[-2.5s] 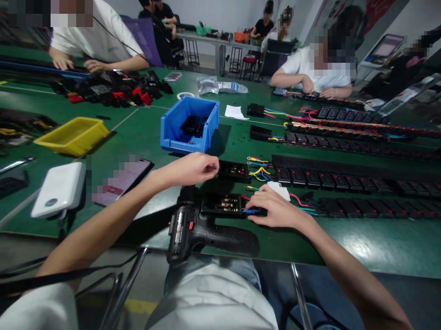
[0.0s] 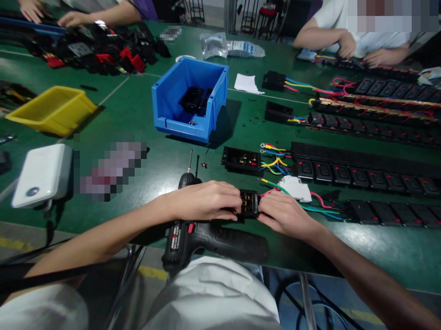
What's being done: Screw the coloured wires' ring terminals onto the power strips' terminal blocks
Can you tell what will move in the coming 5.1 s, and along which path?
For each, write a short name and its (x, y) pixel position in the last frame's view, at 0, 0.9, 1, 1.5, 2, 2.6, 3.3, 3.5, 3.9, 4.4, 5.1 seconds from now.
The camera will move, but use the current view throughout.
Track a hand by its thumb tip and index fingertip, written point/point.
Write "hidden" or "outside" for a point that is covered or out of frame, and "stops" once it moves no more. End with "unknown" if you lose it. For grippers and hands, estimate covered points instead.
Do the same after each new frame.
black terminal block with brass contacts: (245, 204) (248, 204) (249, 205) (250, 205) (240, 201) (235, 205) (239, 204) (239, 204) (238, 205) (238, 205) (234, 204)
blue wire with ring terminal: hidden (268, 214) (268, 214) (270, 215) (267, 213) (264, 224) (282, 214) (283, 213) (281, 210) (281, 210) (264, 213)
small brass screw: hidden hidden hidden hidden (253, 200) (250, 192) (251, 189) (252, 189) (251, 189) (251, 189) (245, 189)
left hand: (238, 220)/(238, 217) (242, 220)/(248, 220) (244, 220)/(250, 220) (254, 216)/(259, 212) (257, 208)/(258, 205) (253, 199)/(254, 198) (256, 196)/(255, 194) (257, 197)/(255, 194) (256, 197)/(254, 194) (256, 197)/(254, 194) (250, 195)/(247, 193)
right hand: (258, 214)/(261, 214) (263, 216)/(266, 213) (263, 216)/(267, 213) (264, 214)/(267, 212) (263, 213)/(268, 212) (263, 223)/(273, 224) (278, 216)/(274, 212) (279, 215)/(275, 211) (278, 212)/(273, 209) (277, 213)/(270, 209) (264, 212)/(265, 215)

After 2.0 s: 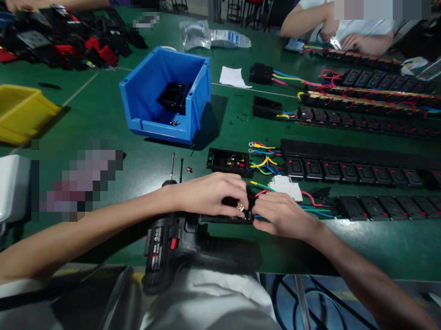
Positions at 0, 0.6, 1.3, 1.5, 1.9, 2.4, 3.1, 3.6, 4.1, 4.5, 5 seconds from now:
blue wire with ring terminal: (258, 218) (254, 231) (272, 222) (273, 220) (270, 218) (270, 218) (255, 218) (256, 215) (256, 218) hidden hidden
small brass screw: (240, 207) (237, 198) (239, 194) (240, 194) (239, 194) (239, 195) (233, 195) (231, 200) (228, 205) (226, 210) (220, 217)
left hand: (245, 217)/(246, 213) (241, 206)/(242, 204) (244, 203)/(243, 199) (245, 203)/(244, 199) (244, 203)/(243, 199) (244, 204)/(242, 200) (238, 202)/(234, 199) (242, 199)/(238, 197) (245, 205)/(244, 201) (228, 222)/(229, 216) (223, 227)/(223, 223)
right hand: (253, 218)/(258, 217) (254, 230)/(264, 229) (268, 222)/(263, 220) (269, 222)/(264, 220) (267, 220)/(262, 218) (266, 220)/(259, 217) (255, 218)/(255, 219) (252, 218)/(253, 213) (252, 218)/(255, 217) (252, 219)/(254, 217) (253, 218)/(258, 218)

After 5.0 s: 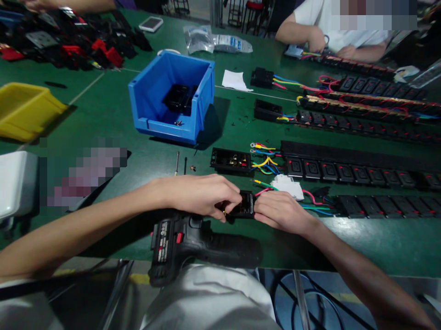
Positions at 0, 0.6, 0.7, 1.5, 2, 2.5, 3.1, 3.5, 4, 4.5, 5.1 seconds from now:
black cordless drill: (186, 242) (186, 242) (186, 242) (175, 250) (178, 268) (366, 315) (326, 220) (319, 219) (315, 221) stops
small brass screw: (225, 213) (226, 213) (226, 213) hidden hidden (223, 176) (230, 179) (222, 175) (223, 177) (223, 179) (227, 176)
left hand: (227, 222)/(227, 218) (227, 222)/(228, 216) (228, 222)/(228, 216) (229, 182)/(229, 176) (201, 158)/(208, 151) (225, 185)/(231, 173) (234, 185)/(234, 177) (225, 182)/(224, 174) (224, 183)/(225, 174) (224, 185)/(224, 179) (223, 181)/(228, 175)
right hand: (255, 214)/(259, 215) (253, 219)/(258, 213) (253, 222)/(259, 212) (192, 271)/(187, 231) (200, 289)/(194, 236) (330, 326)/(303, 309) (331, 229)/(307, 227) (322, 233)/(296, 231) (320, 236)/(292, 232) (319, 238)/(291, 233) (320, 237)/(297, 233)

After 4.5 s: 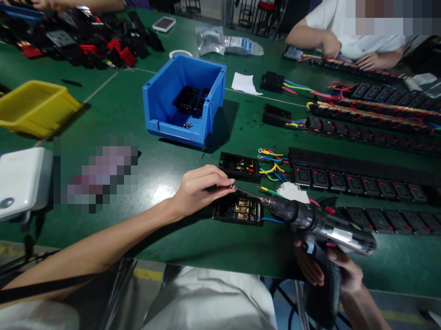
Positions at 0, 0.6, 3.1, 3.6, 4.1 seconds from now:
black cordless drill: (324, 237) (325, 236) (416, 230) (412, 225) (410, 242)
left hand: (233, 192)/(233, 187) (232, 189)/(238, 183) (243, 231)/(252, 209) (242, 231)/(248, 218) (242, 232)/(249, 220)
right hand: (327, 252)/(297, 244) (328, 251)/(303, 245) (428, 312)/outside outside (394, 310)/(405, 312)

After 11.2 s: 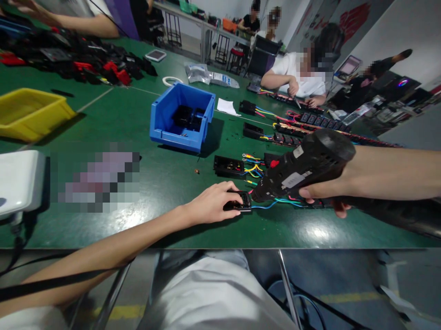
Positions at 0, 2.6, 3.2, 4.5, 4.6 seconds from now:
black cordless drill: (310, 171) (250, 256) (208, 236) (189, 218) (189, 218)
left hand: (239, 213)/(244, 206) (229, 182)/(231, 184) (227, 200)/(230, 191) (210, 168)/(207, 163) (208, 169)/(205, 163)
right hand: (301, 195)/(311, 197) (254, 251)/(241, 229) (216, 228)/(205, 212) (197, 231)/(189, 211) (195, 230)/(188, 210)

